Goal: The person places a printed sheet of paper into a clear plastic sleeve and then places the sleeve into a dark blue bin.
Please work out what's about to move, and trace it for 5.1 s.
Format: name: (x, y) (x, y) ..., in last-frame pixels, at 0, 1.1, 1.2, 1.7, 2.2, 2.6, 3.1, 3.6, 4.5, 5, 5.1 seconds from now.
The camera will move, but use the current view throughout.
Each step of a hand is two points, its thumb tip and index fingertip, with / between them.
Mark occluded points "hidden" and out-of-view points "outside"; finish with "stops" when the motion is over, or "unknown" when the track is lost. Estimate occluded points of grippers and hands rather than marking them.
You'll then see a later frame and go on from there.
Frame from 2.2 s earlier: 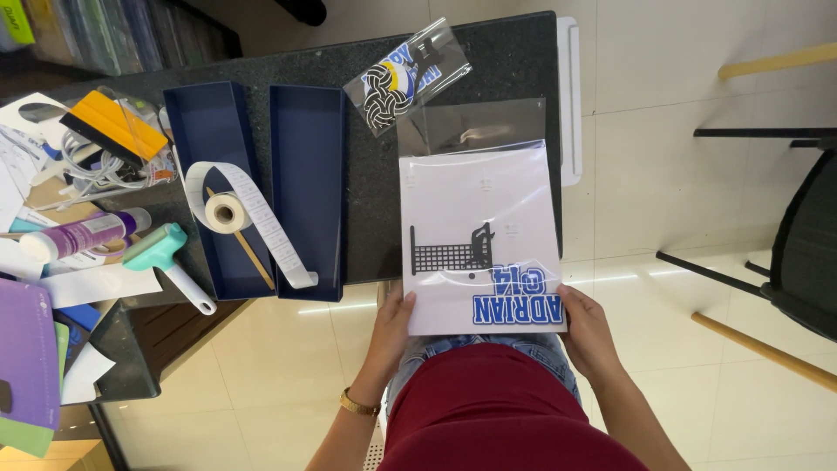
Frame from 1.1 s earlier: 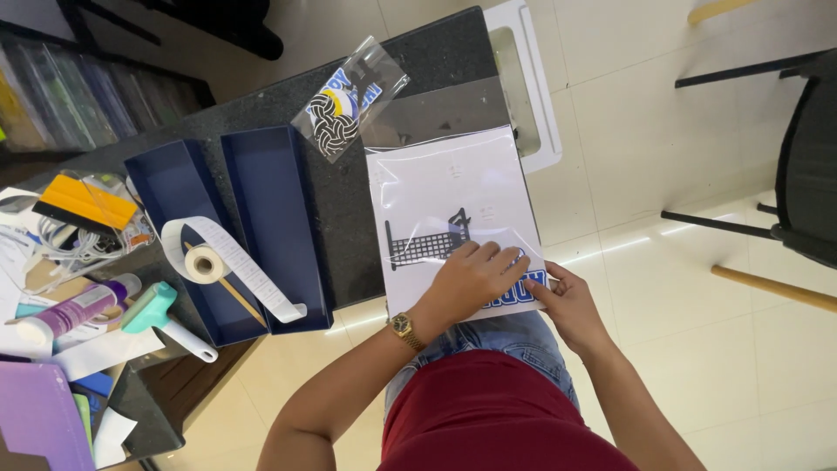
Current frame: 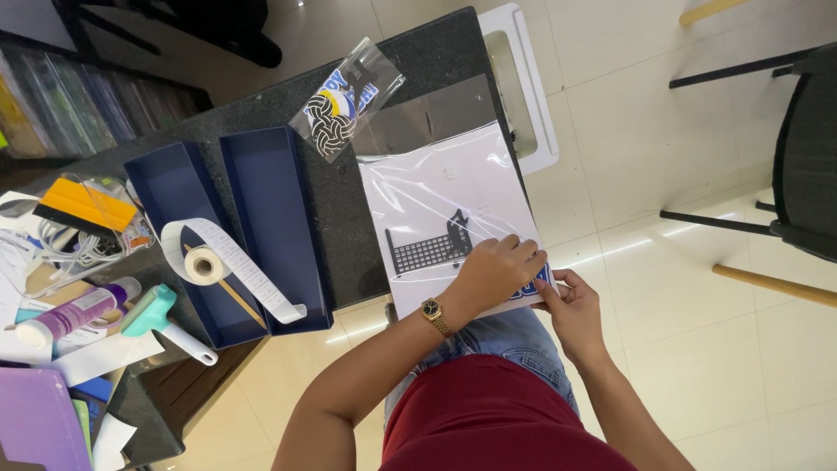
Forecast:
white printed sheet with blue lettering: (452, 225) (457, 212) (457, 208) (453, 208) (457, 205) (452, 209) (444, 211) (440, 208) (449, 204) stops
large clear plastic sleeve: (447, 203) (444, 193) (444, 190) (440, 189) (442, 190) (438, 195) (430, 197) (427, 195) (432, 194) stops
left hand: (532, 270)/(540, 256) (452, 298)/(439, 257) (459, 294)/(446, 261) (466, 271)/(463, 265) (483, 261)/(485, 259) (484, 263)/(486, 265) (400, 231)/(367, 220) (420, 242)/(376, 234) (510, 254)/(491, 213) (498, 229)/(493, 221) (498, 232)/(491, 236)
right hand: (536, 280)/(537, 273) (546, 262)/(548, 250) (536, 265)/(544, 249) (535, 263)/(543, 248) (524, 260)/(523, 250) (523, 255)/(522, 244) (512, 267)/(511, 254) (507, 267)/(505, 257) (506, 266)/(505, 249) stops

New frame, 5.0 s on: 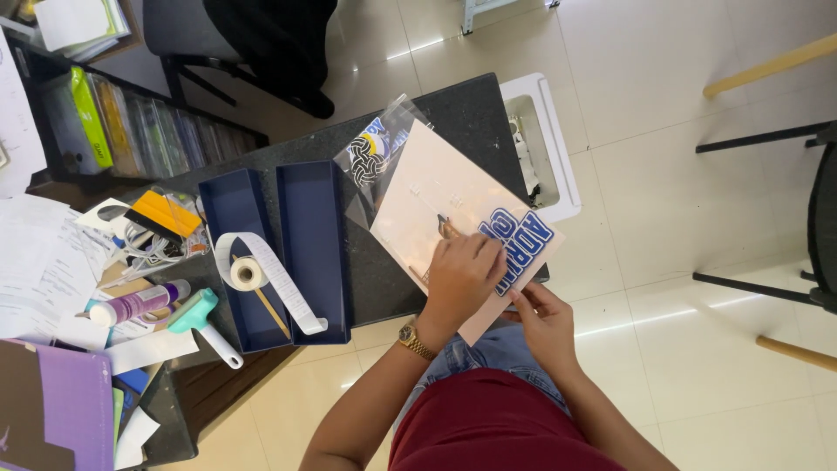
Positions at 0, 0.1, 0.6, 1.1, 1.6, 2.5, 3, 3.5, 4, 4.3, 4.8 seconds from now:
white printed sheet with blue lettering: (463, 229) (462, 227) (455, 215) (465, 195) (452, 191) (457, 220) (458, 219) (464, 222) (462, 232) (464, 232) (435, 248)
large clear plastic sleeve: (451, 218) (450, 217) (448, 207) (459, 190) (443, 184) (448, 213) (451, 214) (464, 222) (465, 234) (467, 234) (440, 250)
left hand: (505, 254)/(501, 246) (505, 257)/(498, 260) (511, 255)/(505, 260) (522, 252)/(515, 260) (530, 249)/(523, 257) (491, 286)/(489, 288) (506, 289)/(502, 285) (519, 300)/(519, 307) (512, 301)/(517, 300) (517, 306)/(521, 303) (504, 320)/(509, 321)
right hand: (513, 293)/(511, 277) (514, 291)/(510, 274) (510, 278)/(505, 261) (520, 269)/(518, 269) (525, 268)/(525, 262) (510, 274)/(508, 277) (505, 279)/(503, 292) (513, 293)/(522, 298) (507, 280)/(513, 289) (511, 282)/(519, 288) (441, 132)/(457, 100)

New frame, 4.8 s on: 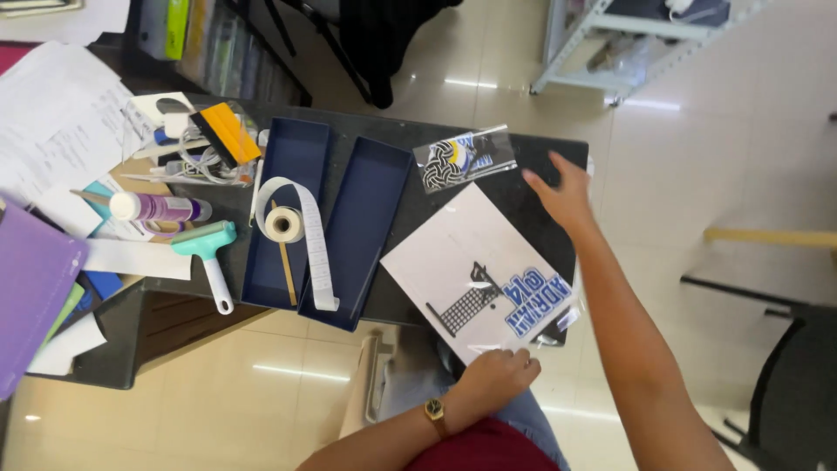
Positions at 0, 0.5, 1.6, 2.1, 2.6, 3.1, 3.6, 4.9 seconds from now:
white printed sheet with blue lettering: (476, 275) (478, 279) (486, 278) (488, 282) (500, 288) (505, 290) (512, 296) (531, 297)
large clear plastic sleeve: (480, 279) (482, 283) (491, 283) (493, 286) (504, 292) (509, 295) (516, 300) (535, 299)
small clear packet of ball cutouts: (463, 158) (535, 151) (581, 362) (569, 362) (546, 313) (541, 295) (536, 274) (532, 243)
left hand: (517, 368)/(524, 371) (520, 358)/(526, 370) (512, 360)/(545, 344) (523, 361)/(542, 347) (529, 370)/(547, 356) (529, 375)/(551, 359) (532, 379)/(561, 362) (589, 431)/(574, 347)
right hand: (527, 174)/(549, 152) (572, 141)/(584, 132) (620, 378)/(617, 367) (594, 381)/(594, 363) (560, 337)/(564, 305) (558, 317)/(565, 311) (566, 315)/(553, 293) (639, 373)/(628, 359)

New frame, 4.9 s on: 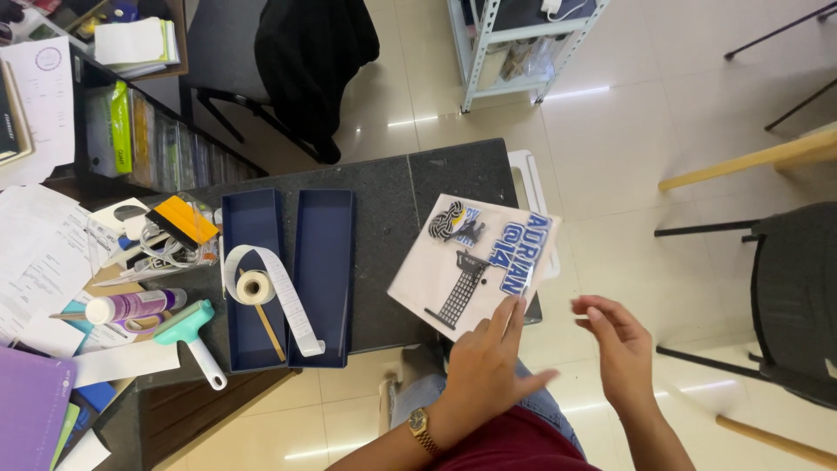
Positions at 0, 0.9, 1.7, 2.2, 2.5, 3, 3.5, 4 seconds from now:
white printed sheet with blue lettering: (473, 271) (486, 258) (450, 220) stops
large clear plastic sleeve: (477, 272) (487, 254) (451, 224) stops
small clear packet of ball cutouts: (459, 225) (439, 272) hidden hidden hidden hidden hidden hidden
left hand: (557, 373)/(521, 302) (420, 220)/(419, 211) (404, 291)/(407, 292) (409, 304)/(412, 303) (410, 301)/(412, 299) (406, 292)/(406, 290) (406, 288)/(403, 287) (400, 292)/(394, 285)
right hand: (590, 311)/(579, 302) (579, 225)/(573, 215) (513, 277)/(508, 277) (510, 286)/(507, 284) (508, 284)/(506, 281) (506, 277)/(509, 276) (509, 275)/(513, 275) (505, 274)/(515, 273)

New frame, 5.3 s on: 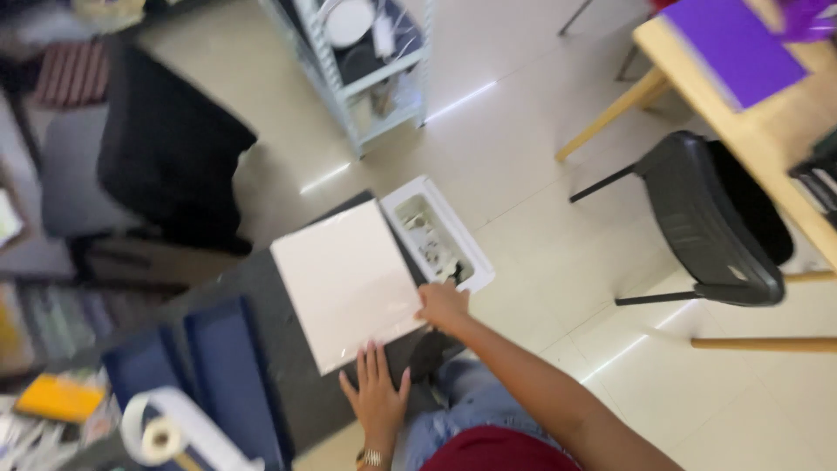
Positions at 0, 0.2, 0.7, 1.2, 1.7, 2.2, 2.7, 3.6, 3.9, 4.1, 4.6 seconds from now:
white printed sheet with blue lettering: (351, 284) (351, 281) (349, 278) (348, 277) (350, 276) (349, 274) (349, 270) (349, 272) (356, 284) (356, 293) (357, 304)
large clear plastic sleeve: (351, 284) (351, 281) (349, 278) (348, 277) (350, 276) (349, 274) (349, 270) (349, 272) (356, 284) (356, 293) (357, 304)
left hand: (407, 372)/(380, 343) (409, 372)/(385, 341) (406, 364)/(387, 337) (402, 370)/(375, 340) (376, 352)/(343, 342) (372, 337)/(324, 344) (392, 343)/(378, 330) (379, 332)/(351, 329) (366, 347)/(321, 349) (353, 357)/(316, 345) (350, 367)/(304, 348)
right hand: (417, 317)/(425, 307) (419, 315)/(428, 309) (391, 366)/(380, 347) (413, 350)/(401, 329) (417, 350)/(405, 329) (420, 345)/(409, 328) (411, 338)/(404, 330) (401, 324)/(387, 307) (398, 343)/(384, 327) (390, 357)/(375, 341) (385, 368)/(371, 353)

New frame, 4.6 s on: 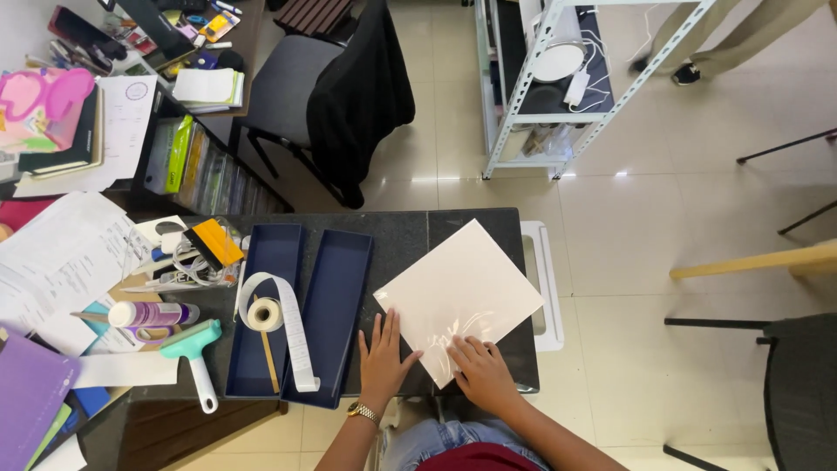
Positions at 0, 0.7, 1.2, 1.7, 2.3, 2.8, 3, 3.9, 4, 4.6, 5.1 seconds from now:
roll of white label tape: (265, 314) (265, 314) (265, 314) (265, 314) (264, 314) (265, 311) (266, 314) (238, 325) (236, 324) (254, 322) (267, 325)
left hand: (423, 351)/(396, 313) (428, 356)/(395, 308) (429, 366)/(394, 305) (407, 315)/(401, 297) (401, 327)/(396, 301) (389, 333)/(382, 297) (402, 323)/(397, 300) (404, 327)/(401, 300) (405, 326)/(405, 300) (404, 320)/(401, 299) (418, 347)/(397, 312)
right hand: (455, 369)/(448, 349) (450, 369)/(444, 347) (410, 324)/(401, 313) (310, 363)/(318, 339) (317, 349)/(307, 337) (306, 338)/(303, 330) (311, 333)/(310, 331) (270, 345)/(269, 343) (269, 352)/(274, 355) (287, 406)/(296, 405) (313, 399)/(314, 397)

